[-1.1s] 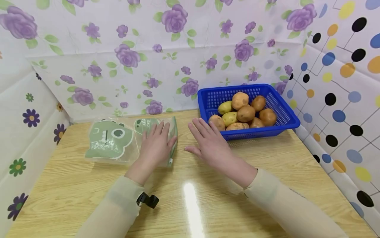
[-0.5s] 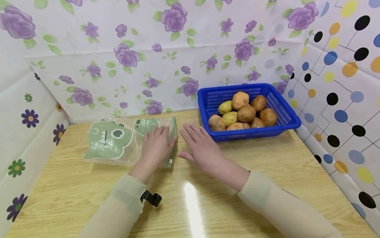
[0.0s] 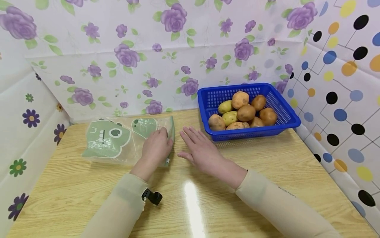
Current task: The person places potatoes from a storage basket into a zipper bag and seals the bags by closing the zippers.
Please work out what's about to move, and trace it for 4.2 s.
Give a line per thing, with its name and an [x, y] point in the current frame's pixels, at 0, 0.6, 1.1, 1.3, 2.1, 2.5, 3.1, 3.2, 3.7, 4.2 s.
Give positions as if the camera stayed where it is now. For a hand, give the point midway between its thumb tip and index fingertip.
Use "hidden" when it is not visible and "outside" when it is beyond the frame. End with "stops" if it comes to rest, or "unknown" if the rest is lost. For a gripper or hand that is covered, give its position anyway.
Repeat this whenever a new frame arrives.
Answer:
clear zipper bag with green dinosaur print: [129, 141] [132, 137] [137, 134] [139, 134] [143, 134] [146, 131] [143, 133] [143, 133] stops
left hand: [167, 138] [158, 131] [160, 124] [164, 121] [166, 111] [162, 107] [167, 109] stops
right hand: [178, 142] [178, 139] [175, 128] [174, 126] [181, 115] [187, 116] [187, 114] [190, 112] [224, 105] [240, 111]

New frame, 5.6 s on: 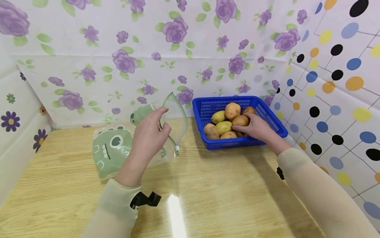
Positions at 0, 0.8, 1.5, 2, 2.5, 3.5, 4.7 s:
round brown potato: [240, 122] [237, 112] [209, 105] [190, 110] [180, 117] hidden hidden
right hand: [233, 122] [231, 111] [205, 105] [186, 109] [177, 115] [211, 107] [229, 105]

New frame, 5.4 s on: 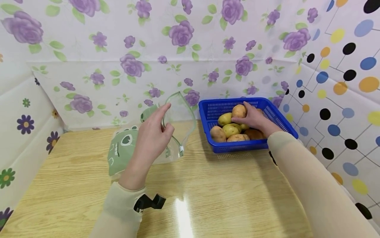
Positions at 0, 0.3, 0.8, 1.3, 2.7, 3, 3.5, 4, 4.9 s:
pale orange potato: [239, 112] [239, 112] [240, 110] [240, 107] [208, 104] [198, 106] [185, 112] [181, 116] hidden
right hand: [235, 109] [235, 109] [234, 109] [234, 106] [204, 103] [195, 105] [183, 111] [179, 114] [195, 113]

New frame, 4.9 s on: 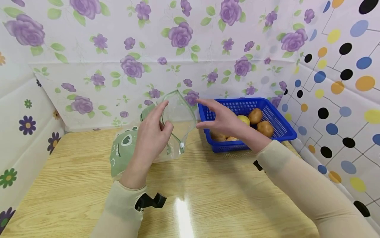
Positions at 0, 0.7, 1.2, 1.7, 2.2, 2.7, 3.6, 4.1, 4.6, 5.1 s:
elongated tan potato: [218, 136] [218, 136] [218, 136] [218, 136] [218, 133] [217, 131] [219, 113] [215, 106] [208, 102] [198, 102]
right hand: [194, 113] [216, 117] [214, 124] [212, 130] [211, 133] [213, 130] [217, 110] [213, 104] [208, 100] [200, 99]

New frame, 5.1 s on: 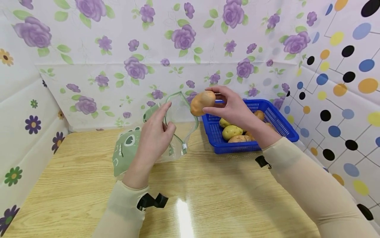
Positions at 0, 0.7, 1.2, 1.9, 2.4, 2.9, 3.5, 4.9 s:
elongated tan potato: [202, 103] [187, 113] [180, 125] [173, 142] stops
right hand: [203, 100] [187, 109] [181, 111] [196, 106] [211, 105] [221, 108] [223, 112] [223, 118]

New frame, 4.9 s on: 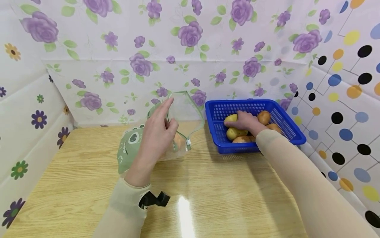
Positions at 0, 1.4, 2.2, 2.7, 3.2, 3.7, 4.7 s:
smooth yellow potato: [232, 120] [235, 113] [231, 105] [221, 103] [206, 107] [192, 114] [183, 134]
right hand: [228, 118] [230, 112] [226, 103] [216, 101] [201, 105] [187, 112] [207, 110]

